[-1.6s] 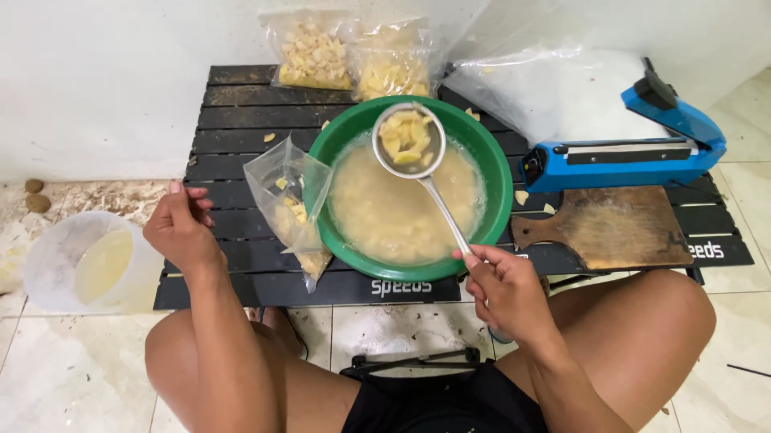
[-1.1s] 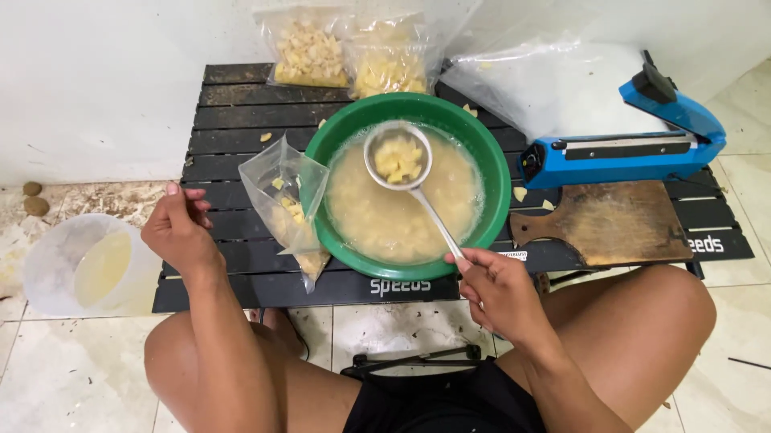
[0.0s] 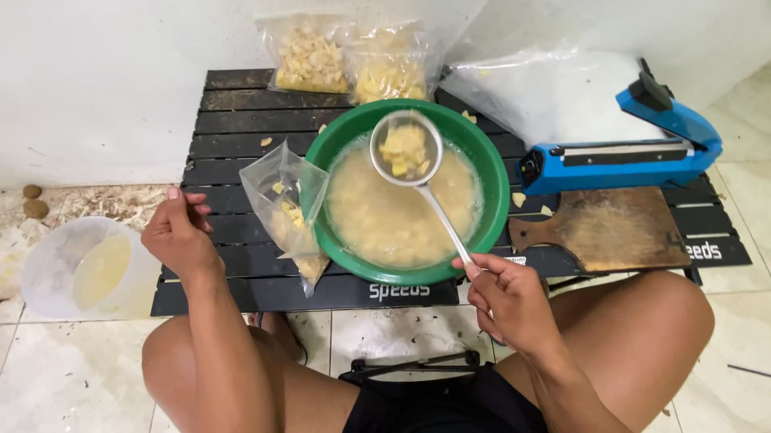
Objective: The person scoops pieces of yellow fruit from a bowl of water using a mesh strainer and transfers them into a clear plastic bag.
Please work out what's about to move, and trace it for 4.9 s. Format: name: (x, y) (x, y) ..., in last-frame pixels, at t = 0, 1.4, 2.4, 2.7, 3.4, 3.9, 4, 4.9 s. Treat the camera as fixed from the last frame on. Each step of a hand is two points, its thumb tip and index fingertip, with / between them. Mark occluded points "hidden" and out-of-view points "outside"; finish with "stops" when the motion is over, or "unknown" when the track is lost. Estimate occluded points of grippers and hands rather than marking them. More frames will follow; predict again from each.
metal mesh strainer: (410, 159) (402, 172) (402, 176) (395, 180) (405, 155) (405, 175) (406, 165) (401, 166)

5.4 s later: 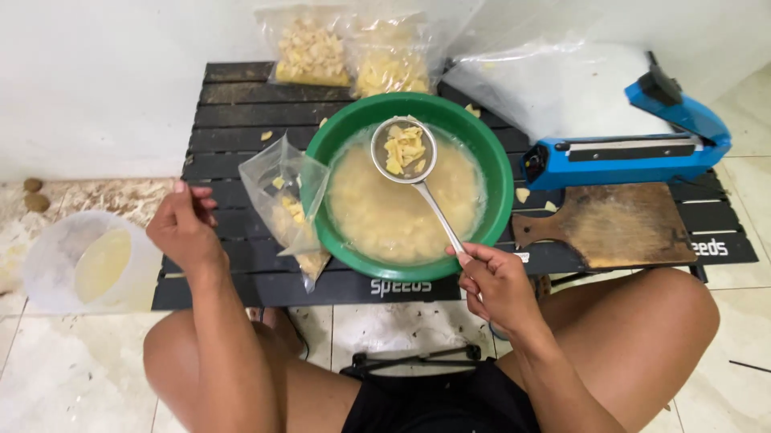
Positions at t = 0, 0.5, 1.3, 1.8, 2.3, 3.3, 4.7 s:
metal mesh strainer: (406, 160) (413, 167) (403, 168) (398, 171) (395, 173) (401, 177) (410, 172)

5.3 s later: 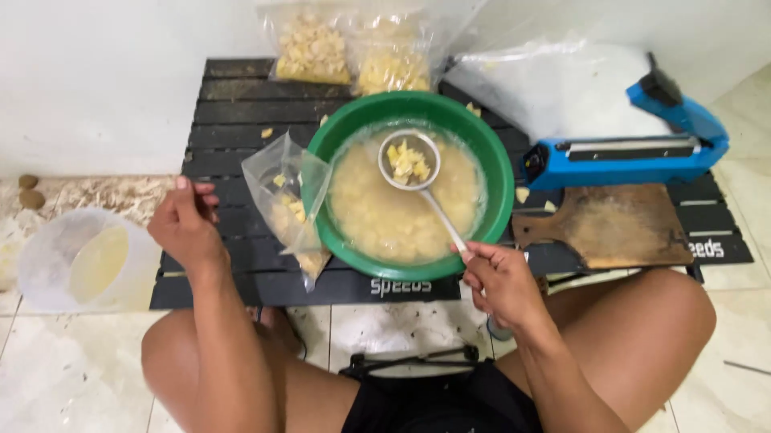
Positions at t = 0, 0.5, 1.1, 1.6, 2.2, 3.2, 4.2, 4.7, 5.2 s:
metal mesh strainer: (412, 170) (406, 156) (398, 175) (429, 166) (403, 179) (408, 175) (413, 169) (409, 176) (427, 161)
right hand: (470, 251)/(459, 239) (469, 246)/(454, 235) (467, 254)/(453, 244) (478, 251)/(470, 241) (467, 252)/(452, 244) (488, 245)/(472, 236) (485, 234)/(473, 225) (484, 237)/(470, 230) (492, 251)/(479, 233)

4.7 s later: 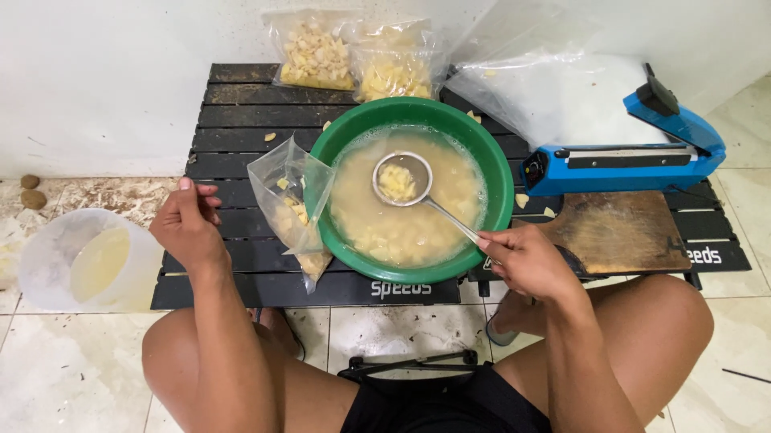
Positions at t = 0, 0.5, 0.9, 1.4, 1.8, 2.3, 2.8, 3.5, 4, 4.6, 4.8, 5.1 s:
metal mesh strainer: (407, 184) (424, 169) (430, 156) (417, 178) (419, 175) (416, 180) (415, 179) (423, 160) (414, 154) (414, 149) (404, 163) (411, 148)
right hand: (481, 245)/(467, 238) (488, 259)/(476, 241) (489, 253)/(479, 227) (480, 258)/(470, 237) (481, 251)/(465, 237) (479, 250)/(467, 235) (474, 254)/(462, 234) (489, 250)/(477, 226) (480, 249)/(471, 224) (473, 256)/(465, 230) stops

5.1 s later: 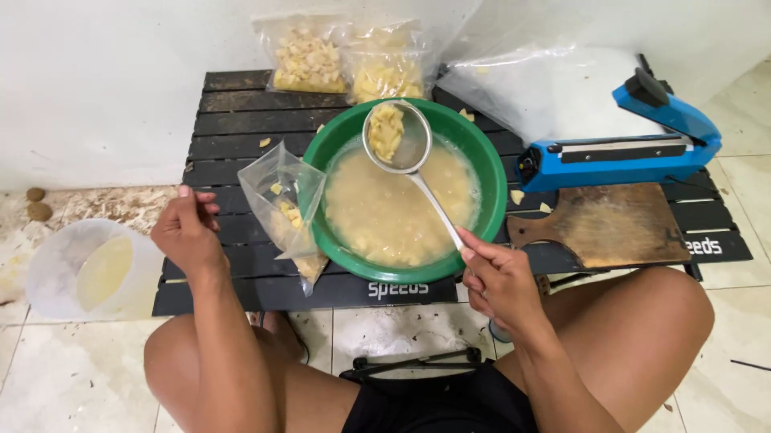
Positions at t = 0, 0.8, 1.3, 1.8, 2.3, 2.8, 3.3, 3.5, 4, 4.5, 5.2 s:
metal mesh strainer: (401, 147) (389, 167) (406, 167) (391, 161) (407, 148) (404, 144) (407, 164) (416, 151) (421, 139) (407, 171) (409, 155)
right hand: (465, 252)/(457, 227) (458, 256)/(448, 233) (459, 262)/(451, 239) (451, 259)/(444, 234) (459, 255)/(452, 232) (462, 258)/(453, 232) (462, 258)/(454, 234) (467, 254)/(459, 229) (472, 256)/(463, 230) (466, 263)/(455, 237) (464, 254)/(456, 228)

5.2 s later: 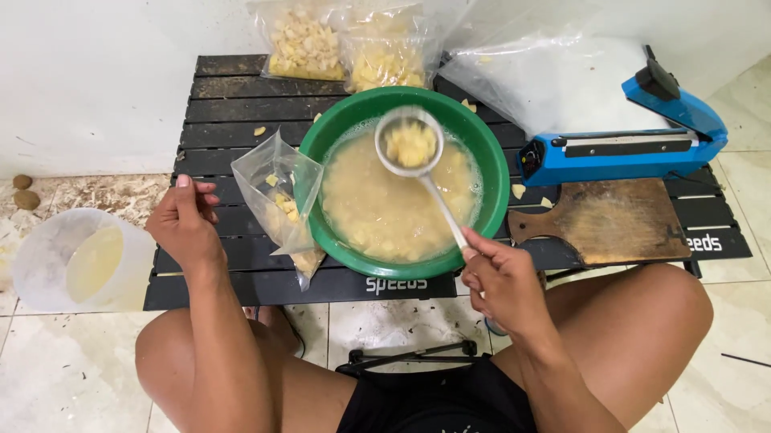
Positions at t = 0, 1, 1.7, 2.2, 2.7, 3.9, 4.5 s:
metal mesh strainer: (412, 152) (404, 165) (407, 140) (411, 160) (403, 161) (398, 160) (414, 141)

